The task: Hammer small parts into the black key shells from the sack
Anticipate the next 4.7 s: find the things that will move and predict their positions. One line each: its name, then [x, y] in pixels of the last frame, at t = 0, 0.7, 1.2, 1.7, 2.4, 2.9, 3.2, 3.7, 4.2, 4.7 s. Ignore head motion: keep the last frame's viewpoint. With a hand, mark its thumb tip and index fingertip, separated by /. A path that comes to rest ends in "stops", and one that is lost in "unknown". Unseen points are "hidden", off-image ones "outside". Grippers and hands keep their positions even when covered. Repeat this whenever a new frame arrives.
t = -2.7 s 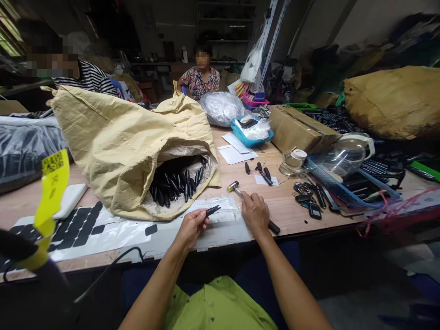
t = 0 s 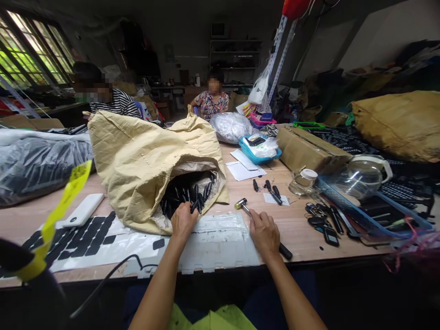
small mallet with black grip: [265, 230] [254, 227] [244, 241] [258, 231] [264, 231] [265, 233] [265, 232] [263, 231] [258, 225] [244, 244]
black key shell: [194, 206] [220, 223] [217, 223] [217, 223] hidden hidden hidden hidden hidden hidden
black key shell: hidden hidden hidden hidden hidden hidden hidden [204, 202] [218, 222] [217, 221]
left hand: [194, 208]/[194, 208] [218, 226]/[219, 222] [216, 226]/[219, 224] [215, 225]/[217, 225] [232, 311]/[235, 303] unknown
right hand: [253, 218]/[249, 210] [248, 220]/[241, 210] [237, 237]/[227, 227] [249, 222]/[242, 214] [253, 221]/[248, 212] [254, 221]/[249, 213] [254, 222]/[248, 212] [252, 221]/[247, 212] [250, 221]/[243, 213] [236, 236]/[226, 227]

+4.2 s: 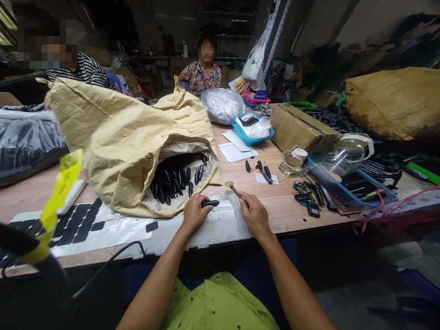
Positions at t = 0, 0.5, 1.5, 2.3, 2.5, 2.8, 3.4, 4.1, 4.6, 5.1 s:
small mallet with black grip: [248, 204] [235, 222] [254, 210] [253, 210] [253, 211] [253, 211] [252, 210] [239, 218] [240, 220] [252, 209]
black key shell: [190, 189] [190, 189] [190, 189] [190, 189] [190, 189] [190, 189] [208, 204] stops
right hand: [241, 201]/[235, 194] [228, 216]/[219, 208] [244, 201]/[238, 195] [243, 201]/[238, 195] [243, 202]/[238, 195] [242, 202]/[238, 195] [242, 202]/[237, 194] [232, 210]/[224, 202] [232, 215]/[223, 206] [242, 200]/[236, 194]

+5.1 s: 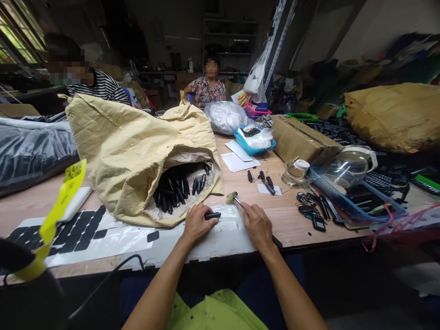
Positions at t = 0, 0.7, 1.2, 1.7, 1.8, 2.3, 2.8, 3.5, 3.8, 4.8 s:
small mallet with black grip: [255, 220] [254, 219] [255, 219] [258, 219] [257, 220] [255, 219] [255, 219] [252, 216] [242, 231] [258, 218]
black key shell: [212, 215] [224, 233] hidden hidden hidden hidden hidden hidden hidden hidden
black key shell: hidden hidden hidden hidden hidden hidden [207, 206] [213, 213] stops
left hand: [213, 218]/[212, 215] [222, 238]/[225, 236] unknown
right hand: [245, 210]/[239, 203] [244, 210]/[240, 203] [246, 210]/[241, 203] [248, 210]/[242, 203] [247, 211]/[242, 203] [246, 210]/[241, 203] [245, 210]/[240, 203] [245, 211]/[238, 203] [233, 224]/[225, 216] [247, 207]/[242, 200]

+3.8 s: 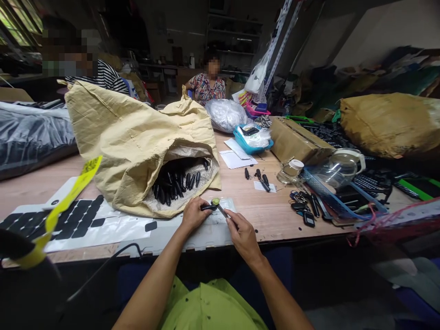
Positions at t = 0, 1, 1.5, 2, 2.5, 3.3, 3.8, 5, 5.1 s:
small mallet with black grip: [236, 225] [252, 214] [251, 214] [251, 214] [250, 214] [250, 214] [244, 213] [251, 213] [252, 213]
left hand: [208, 210]/[210, 207] [209, 209]/[208, 208] [231, 282]/[233, 280] unknown
right hand: [228, 218]/[221, 210] [243, 203]/[237, 196] [241, 204]/[238, 197] [241, 205]/[238, 197] [241, 204]/[237, 197] [240, 204]/[237, 197] [238, 208]/[232, 201] [242, 203]/[237, 196] [243, 202]/[239, 195]

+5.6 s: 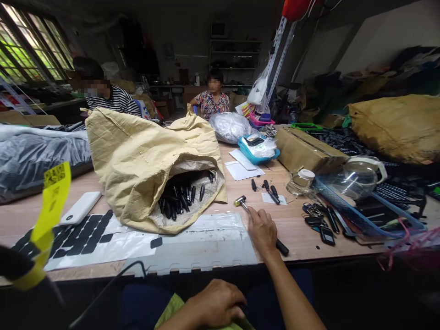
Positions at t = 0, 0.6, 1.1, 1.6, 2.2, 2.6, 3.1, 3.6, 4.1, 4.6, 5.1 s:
small mallet with black grip: [263, 226] [263, 226] [261, 226] [262, 226] [252, 229] [244, 242] [246, 244] [262, 229] stops
black key shell: [202, 192] [202, 192] [203, 190] [217, 225] [216, 221] [215, 222] [216, 222] [218, 223] [235, 246] hidden hidden
left hand: [242, 318]/[248, 314] [247, 329]/[250, 310] [203, 194]/[202, 196] [215, 229]/[217, 226] [215, 225]/[217, 222] [216, 224]/[220, 222] [216, 223]/[219, 223] [219, 225]/[217, 220] [234, 252]/[233, 253] unknown
right hand: [251, 215]/[247, 207] [252, 216]/[247, 207] [251, 215]/[246, 207] [252, 215]/[247, 207] [247, 224]/[239, 213] [236, 237]/[226, 224] [239, 238]/[229, 226] [252, 219]/[246, 211] stops

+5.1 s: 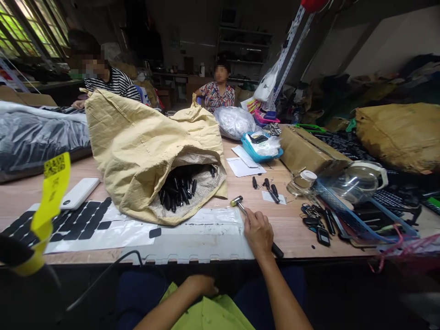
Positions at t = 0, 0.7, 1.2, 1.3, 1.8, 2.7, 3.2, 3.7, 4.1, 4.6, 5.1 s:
small mallet with black grip: [258, 227] [256, 228] [256, 228] [255, 227] [254, 226] [247, 237] [240, 237] [249, 227] [257, 224] stops
black key shell: [212, 171] [211, 168] [211, 175] [212, 185] [214, 216] [214, 217] [214, 218] [215, 217] [215, 216] [229, 279] hidden
left hand: [222, 303]/[225, 296] [212, 170]/[209, 169] [213, 179]/[212, 180] [213, 189]/[213, 189] [213, 220]/[217, 216] [213, 219]/[214, 215] [213, 219]/[214, 219] [212, 220]/[214, 218] [214, 217]/[215, 217] [228, 286]/[231, 283] [233, 316]/[233, 300]
right hand: [249, 217]/[244, 209] [247, 218]/[242, 209] [247, 218]/[242, 209] [247, 218]/[242, 209] [246, 216]/[242, 208] [239, 227]/[232, 218] [232, 231]/[224, 220] [243, 221]/[236, 211] [248, 214]/[243, 206] stops

